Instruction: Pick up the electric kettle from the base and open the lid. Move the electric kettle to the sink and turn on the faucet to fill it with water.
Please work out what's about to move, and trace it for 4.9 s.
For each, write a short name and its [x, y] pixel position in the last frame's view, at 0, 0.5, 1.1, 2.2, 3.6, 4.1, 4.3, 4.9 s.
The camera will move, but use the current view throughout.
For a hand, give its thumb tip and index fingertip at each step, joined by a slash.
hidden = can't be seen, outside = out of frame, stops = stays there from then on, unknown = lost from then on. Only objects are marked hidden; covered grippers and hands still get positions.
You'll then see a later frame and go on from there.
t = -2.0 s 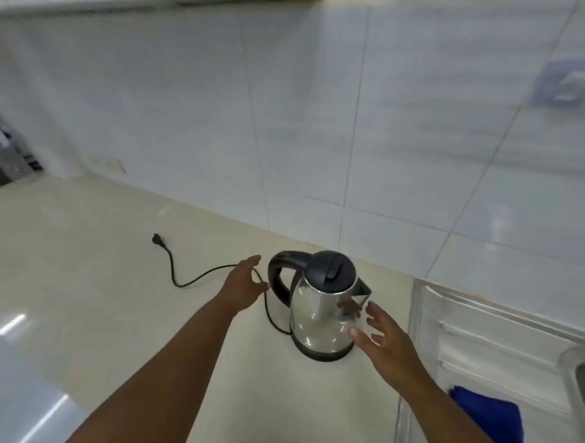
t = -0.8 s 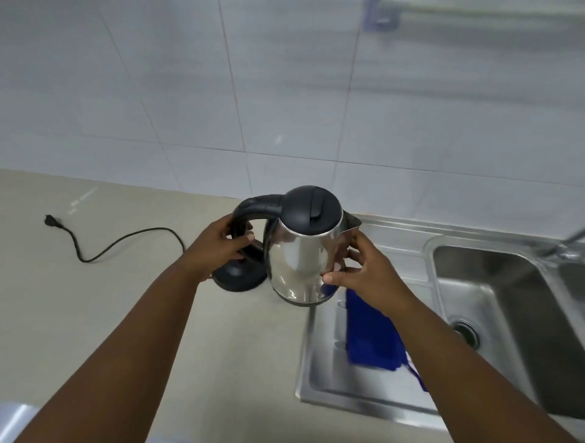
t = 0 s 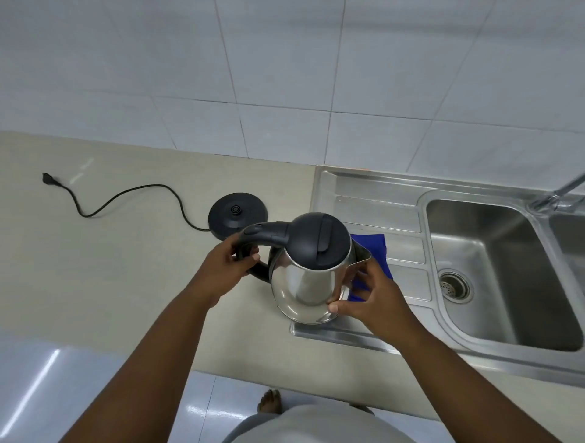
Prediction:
stainless steel electric kettle with black lid and handle: [311, 272] [249, 274] [248, 276] [235, 275] [286, 269] [479, 275] [528, 278] [529, 258]
left hand: [256, 255]/[258, 233] [199, 260]/[201, 243] [183, 265]/[198, 241] [189, 206]/[207, 191] [224, 270]/[225, 247] [418, 272]/[407, 250] [463, 271]/[457, 251] [480, 253]/[483, 240]
right hand: [327, 309]/[344, 258] [258, 305]/[279, 255] [257, 309]/[275, 262] [258, 311]/[275, 257] [309, 306]/[319, 264] [525, 320]/[527, 264] [579, 320]/[584, 261] [572, 287]/[573, 246]

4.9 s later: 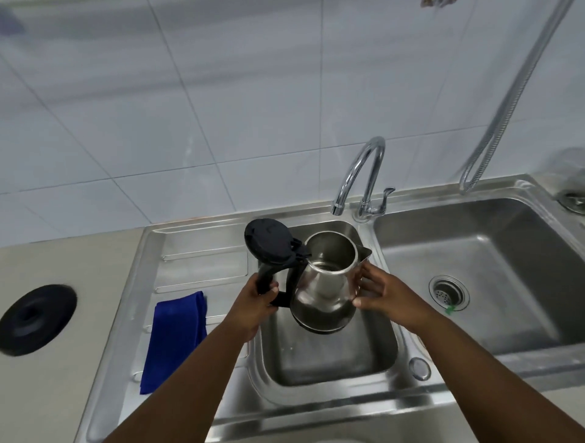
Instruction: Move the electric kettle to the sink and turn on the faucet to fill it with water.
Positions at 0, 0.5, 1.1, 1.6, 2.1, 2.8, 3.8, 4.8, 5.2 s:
stainless steel electric kettle with black lid and handle: [324, 283] [327, 266] [325, 266] [324, 259] [323, 255] [322, 252] [324, 255] stops
left hand: [278, 291]/[276, 278] [283, 276]/[280, 269] [282, 276]/[280, 266] [282, 271]/[278, 262] [282, 267]/[278, 259] [281, 266]/[277, 258] [282, 268]/[279, 262] [284, 258]/[279, 256] [285, 260]/[280, 257]
right hand: [356, 307]/[352, 262] [386, 202]/[399, 180] [385, 212]/[388, 190] [388, 215]/[386, 196] [385, 224]/[391, 197] [350, 262]/[348, 232] [349, 264]/[349, 236] stops

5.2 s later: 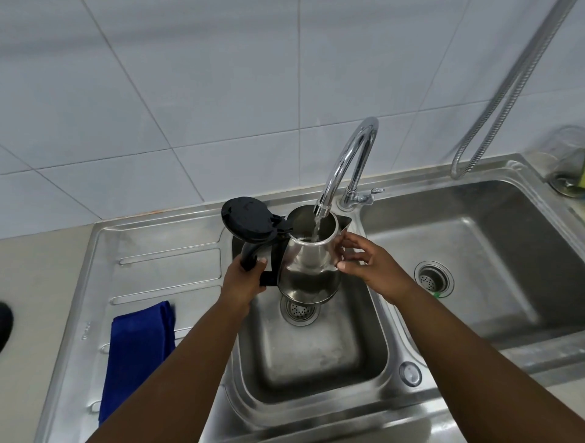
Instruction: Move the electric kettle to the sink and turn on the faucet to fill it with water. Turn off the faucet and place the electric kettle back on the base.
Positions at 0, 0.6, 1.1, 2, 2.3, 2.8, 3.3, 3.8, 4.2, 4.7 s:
stainless steel electric kettle with black lid and handle: [310, 256] [311, 255] [312, 254] [312, 255] [312, 254] [312, 256] [303, 266] [275, 292] [189, 321] outside
left hand: [263, 260]/[257, 255] [265, 260]/[259, 255] [267, 261]/[261, 255] [265, 263]/[261, 254] [265, 263]/[261, 255] [265, 265]/[261, 258] [257, 276]/[255, 271] [216, 297]/[216, 284] [119, 332]/[127, 316] outside
right hand: [338, 267]/[338, 235] [339, 267]/[340, 234] [341, 265]/[343, 231] [371, 231]/[378, 190] [363, 234]/[376, 187] [367, 216]/[376, 173] [332, 289]/[329, 248] [305, 321]/[309, 261] [222, 350]/[222, 298] outside

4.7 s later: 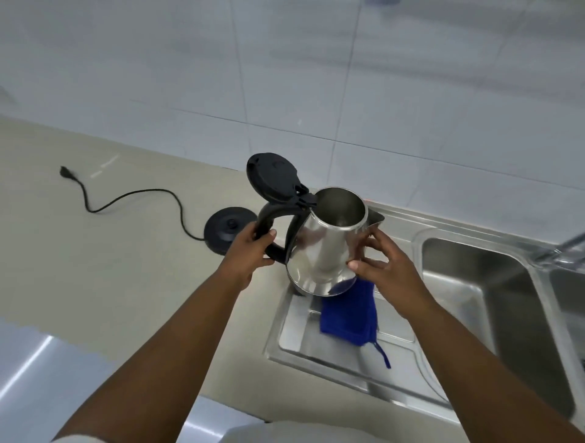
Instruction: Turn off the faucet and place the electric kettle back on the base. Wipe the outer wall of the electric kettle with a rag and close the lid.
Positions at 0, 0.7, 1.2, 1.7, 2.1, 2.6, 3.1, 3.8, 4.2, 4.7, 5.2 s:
stainless steel electric kettle with black lid and handle: [326, 244] [232, 200] [223, 207] [225, 253] [227, 265] [219, 264] [226, 265] [227, 264] stops
blue cloth rag: [349, 313] [349, 313] [349, 313] [349, 313] [349, 313] [349, 313] [349, 313] [349, 313] [348, 294] [284, 256] [275, 273]
left hand: [274, 232]/[273, 226] [190, 191]/[193, 187] [182, 197]/[185, 192] [183, 237]/[188, 230] [185, 248]/[189, 239] [128, 198]/[161, 198] [249, 232]/[241, 218] [233, 228]/[239, 217] [241, 229]/[241, 216] [238, 227]/[240, 215] [235, 228]/[242, 215]
right hand: [348, 265]/[359, 227] [242, 211]/[253, 181] [230, 221]/[245, 192] [232, 274]/[251, 244] [232, 288]/[256, 253] [238, 293]/[261, 257] [240, 289]/[262, 253] [245, 291]/[262, 254] [329, 300]/[348, 277] [293, 258]/[283, 228] [278, 277]/[273, 241]

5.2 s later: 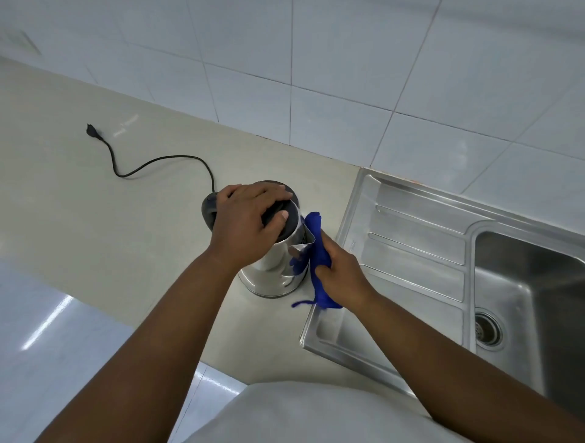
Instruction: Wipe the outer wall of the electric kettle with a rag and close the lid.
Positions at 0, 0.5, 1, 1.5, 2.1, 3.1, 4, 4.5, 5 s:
stainless steel electric kettle with black lid and handle: [273, 246] [272, 251] [282, 244] [277, 248] [278, 244] [282, 244] [283, 242] [285, 239] [285, 235]
blue cloth rag: [319, 260] [316, 271] [332, 242] [336, 230] [333, 226] [328, 229] [339, 223] [336, 243] [335, 248]
left hand: [283, 210]/[289, 195] [291, 211]/[293, 199] [293, 212]/[290, 205] [291, 207]/[272, 211] [285, 210]/[289, 191] [279, 199]/[280, 179] [285, 207]/[286, 196] [283, 213]/[284, 192] [281, 207]/[275, 185]
right hand: [321, 265]/[316, 225] [308, 283]/[312, 228] [304, 284]/[314, 232] [297, 275]/[307, 226] [299, 279]/[304, 231] [311, 263]/[306, 220] [302, 279]/[307, 232] [300, 289]/[316, 236] [296, 288]/[319, 235]

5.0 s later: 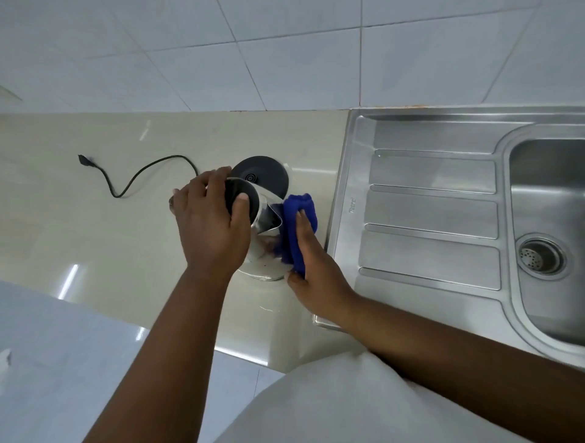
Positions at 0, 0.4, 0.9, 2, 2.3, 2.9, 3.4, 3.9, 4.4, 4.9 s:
stainless steel electric kettle with black lid and handle: [254, 225] [250, 223] [241, 219] [260, 219] [271, 221] [272, 217] [260, 222] [259, 225] stops
blue cloth rag: [296, 232] [285, 249] [271, 253] [292, 223] [307, 253] [306, 242] [302, 221] [303, 226] [307, 235] [320, 250]
left hand: [236, 197]/[229, 172] [246, 202]/[232, 168] [250, 212]/[233, 171] [261, 184]/[244, 168] [266, 180]/[246, 170] [271, 176]/[248, 161] [253, 198]/[264, 165] [241, 203]/[277, 194] [270, 192]/[276, 183] [267, 193]/[273, 181]
right hand: [288, 273]/[298, 212] [241, 287]/[289, 220] [227, 282]/[268, 230] [272, 259]/[289, 212] [289, 230]/[316, 211] [293, 227]/[311, 205] [304, 197]/[289, 185] [317, 203]/[288, 198] [298, 252]/[307, 207] [326, 255]/[331, 217]

